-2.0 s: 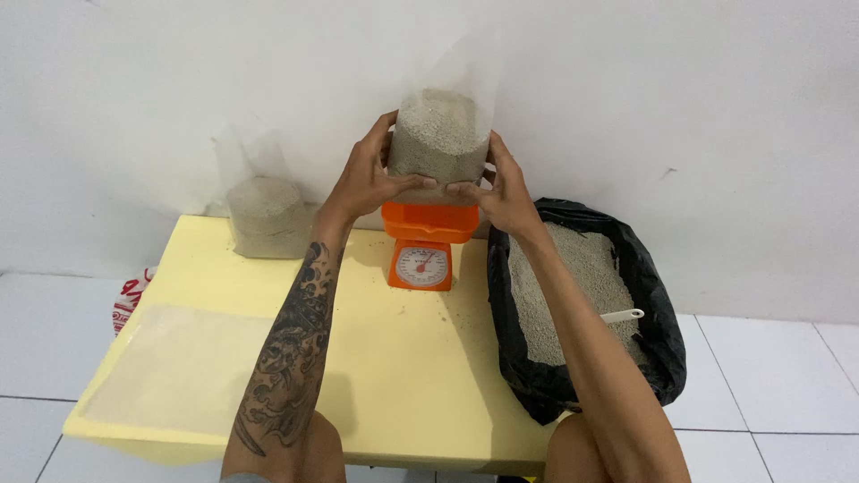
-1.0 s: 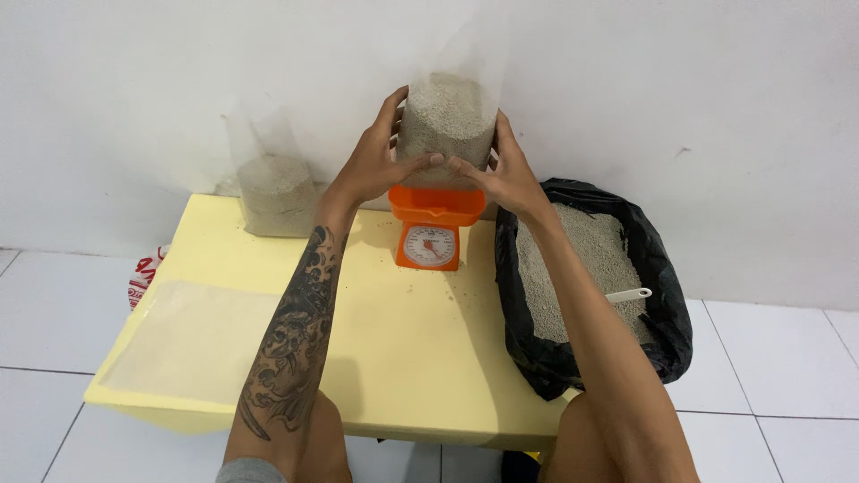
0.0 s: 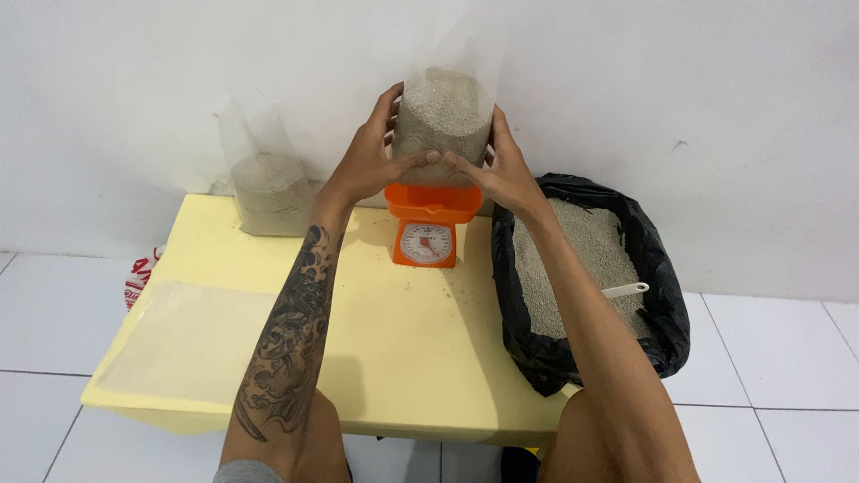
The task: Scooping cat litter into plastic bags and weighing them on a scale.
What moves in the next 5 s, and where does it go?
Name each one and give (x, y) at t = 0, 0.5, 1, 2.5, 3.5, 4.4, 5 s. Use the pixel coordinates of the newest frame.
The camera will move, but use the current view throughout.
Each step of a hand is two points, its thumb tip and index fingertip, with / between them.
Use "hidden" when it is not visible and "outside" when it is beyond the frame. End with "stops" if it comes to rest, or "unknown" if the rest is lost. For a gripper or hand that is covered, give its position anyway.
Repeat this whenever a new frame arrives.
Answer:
clear plastic bag of cat litter: (443, 122) (442, 123) (443, 117) (419, 293) (428, 288) (429, 296) (452, 305)
left hand: (438, 153)/(409, 83) (440, 158)/(417, 86) (440, 155)/(417, 79) (408, 341)/(390, 271) (374, 264)/(419, 266) (368, 260)/(414, 260) (421, 254)/(437, 257)
right hand: (446, 150)/(470, 97) (447, 162)/(467, 101) (449, 160)/(469, 96) (418, 335)/(444, 272) (398, 326)/(448, 292) (474, 237)/(480, 254) (423, 343)/(478, 307)

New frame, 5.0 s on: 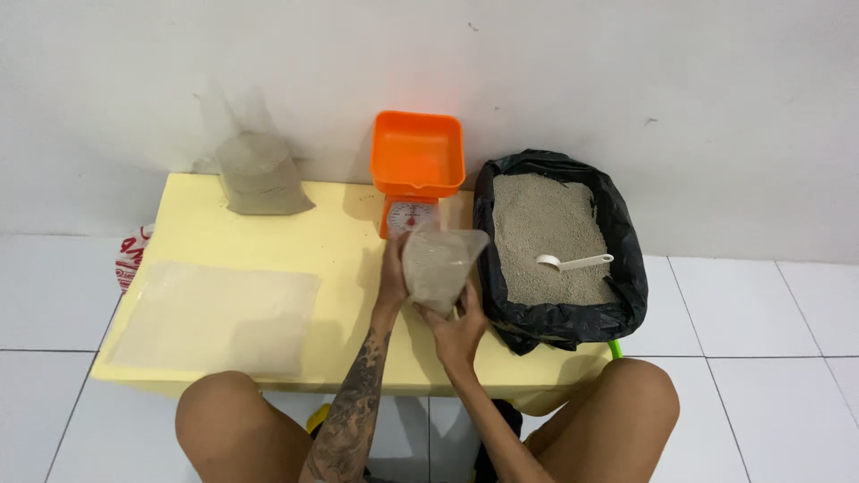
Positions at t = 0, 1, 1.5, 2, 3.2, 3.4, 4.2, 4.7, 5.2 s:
clear plastic bag of cat litter: (438, 270) (462, 266) (459, 266) (459, 266) (459, 266) (459, 266) (461, 261) (429, 263) (432, 259)
left hand: (408, 224)/(423, 226) (433, 215)/(463, 239) (399, 229)/(414, 235) (385, 216)/(383, 193) (396, 217)/(393, 200) (396, 215)/(393, 203) (444, 309)/(457, 219) (440, 314)/(407, 232) (415, 313)/(413, 243)
right hand: (411, 304)/(461, 271) (433, 306)/(475, 283) (517, 348)/(506, 338) (490, 181)/(459, 185) (446, 205)/(433, 196) (451, 204)/(436, 193) (510, 214)/(497, 209) (433, 326)/(450, 260) (422, 308)/(452, 257)

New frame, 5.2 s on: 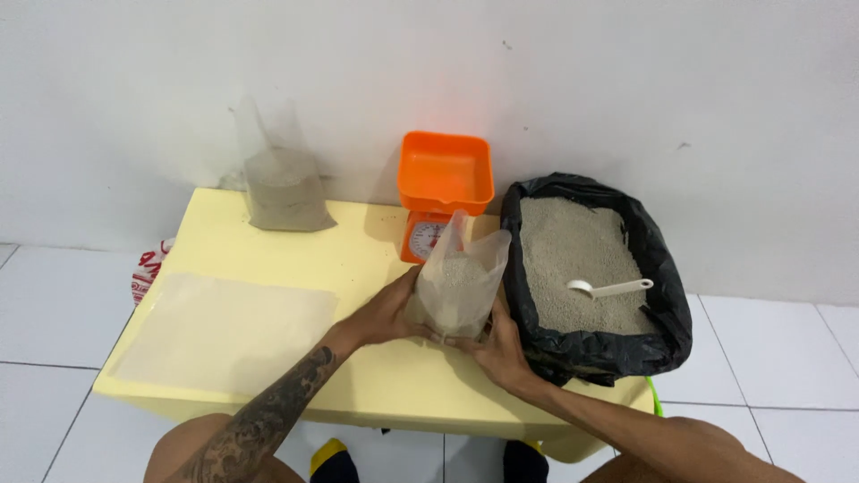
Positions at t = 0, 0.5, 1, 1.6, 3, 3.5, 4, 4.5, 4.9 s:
clear plastic bag of cat litter: (456, 288) (461, 180) (458, 93) (453, 108) (457, 114) (456, 112) (456, 113) (454, 113) (461, 106)
left hand: (440, 345)/(438, 269) (454, 246)/(415, 156) (455, 139)/(429, 77) (452, 148)/(427, 88) (459, 147)/(428, 86) stops
right hand: (446, 341)/(477, 287) (478, 247)/(491, 172) (468, 139)/(477, 66) (463, 146)/(470, 80) (463, 133)/(479, 85) (461, 132)/(478, 82) (461, 132)/(477, 83) (457, 147)/(474, 88) (459, 142)/(479, 78)

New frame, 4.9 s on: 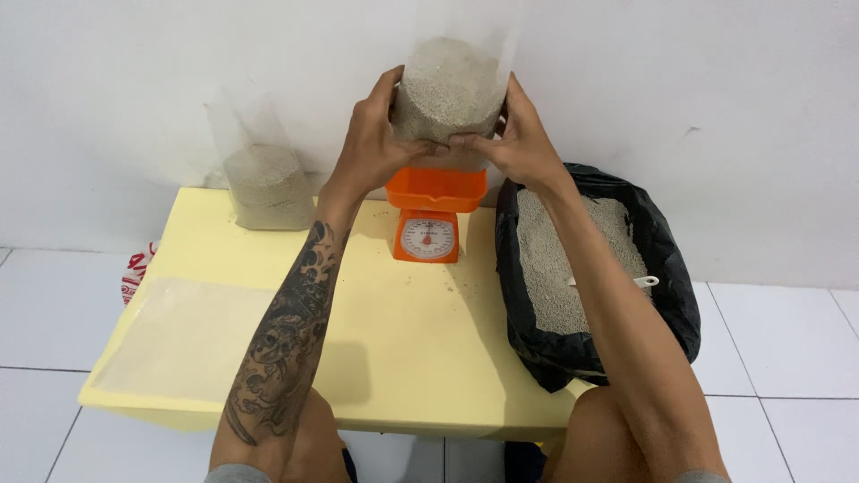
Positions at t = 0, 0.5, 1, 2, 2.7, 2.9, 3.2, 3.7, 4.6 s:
clear plastic bag of cat litter: (451, 97) (467, 102) (450, 278) (476, 282) stops
white plastic measuring scoop: (643, 282) (643, 282) (643, 282) (643, 282) (592, 293) (601, 282) (598, 275) (595, 273) (561, 220)
left hand: (446, 147)/(418, 72) (456, 178)/(419, 70) (444, 333)/(416, 259) (477, 334)/(451, 258) (485, 320)/(458, 248) (461, 266)/(461, 245) (481, 238)/(465, 222) (480, 256)/(484, 224) (469, 222)/(467, 222)
right hand: (449, 137)/(470, 65) (468, 172)/(504, 78) (446, 328)/(473, 240) (482, 329)/(494, 228) (610, 300)/(605, 289) (623, 291)/(617, 284) (614, 289)/(615, 293) (607, 283)/(606, 289) (578, 239)/(562, 241)

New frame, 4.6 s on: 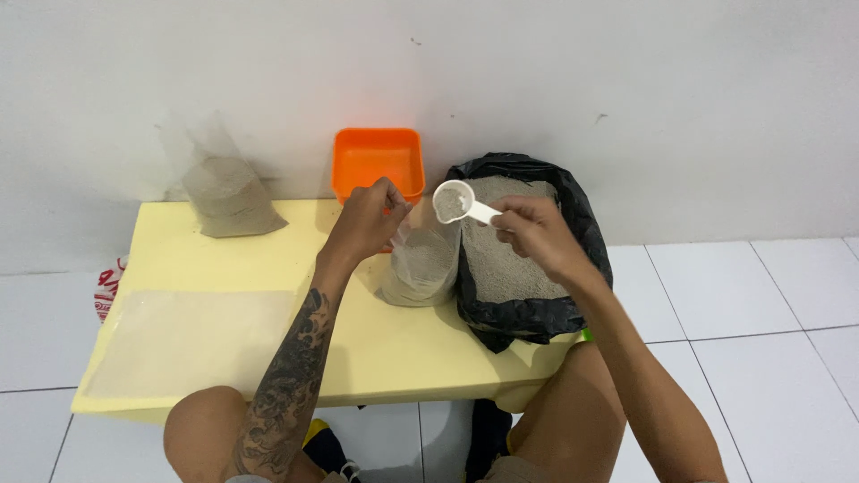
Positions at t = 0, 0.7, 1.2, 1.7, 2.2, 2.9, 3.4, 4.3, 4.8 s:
white plastic measuring scoop: (466, 207) (444, 218) (548, 244) (516, 250) (523, 233) (449, 210) (435, 217) (522, 242) (516, 248)
left hand: (405, 212)/(403, 212) (402, 212)/(400, 206) (406, 216)/(400, 208) (400, 216)/(399, 210) (398, 217)/(393, 208) (393, 223)/(392, 208) (393, 226)/(393, 209) (398, 226)/(396, 211) (393, 231)/(394, 212)
right hand: (494, 219)/(482, 221) (477, 240)/(477, 240) (558, 265)/(557, 256) (530, 250)/(526, 252) (540, 246)/(535, 240) (475, 222)/(462, 217) (469, 238)/(455, 220) (534, 256)/(534, 252) (532, 252)/(528, 252)

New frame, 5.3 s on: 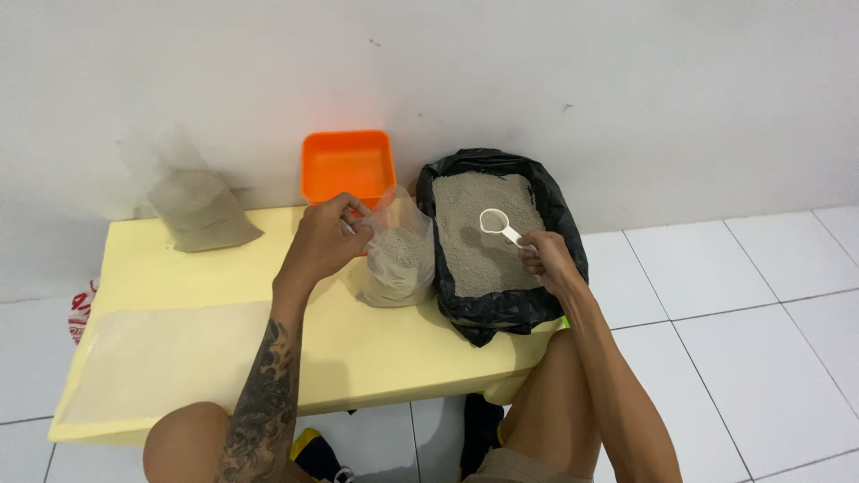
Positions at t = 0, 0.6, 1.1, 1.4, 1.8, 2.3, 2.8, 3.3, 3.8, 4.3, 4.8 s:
clear plastic bag of cat litter: (397, 259) (396, 262) (396, 263) (397, 263) (397, 262) (397, 258) (398, 257) (389, 244) (335, 96) (342, 113) (341, 119)
white plastic measuring scoop: (503, 227) (406, 216) (385, 224) (449, 193) (475, 242) (457, 253) stops
left hand: (364, 235)/(365, 217) (365, 232)/(365, 212) (367, 231)/(364, 212) (365, 230)/(364, 210) (364, 232)/(364, 211) (344, 242)/(353, 231) (402, 311)/(382, 245) (381, 306)/(357, 230) (342, 155)/(310, 78) (349, 160)/(327, 98) (348, 163)/(326, 106)
right hand: (522, 239)/(519, 236) (450, 223)/(436, 218) (438, 238)/(430, 231) (482, 224)/(473, 204) (506, 239)/(489, 241) (427, 297)/(420, 239) (416, 302)/(412, 238) (401, 291)/(398, 247) (358, 141)/(357, 84) (360, 143)/(357, 92) (356, 146)/(353, 95)

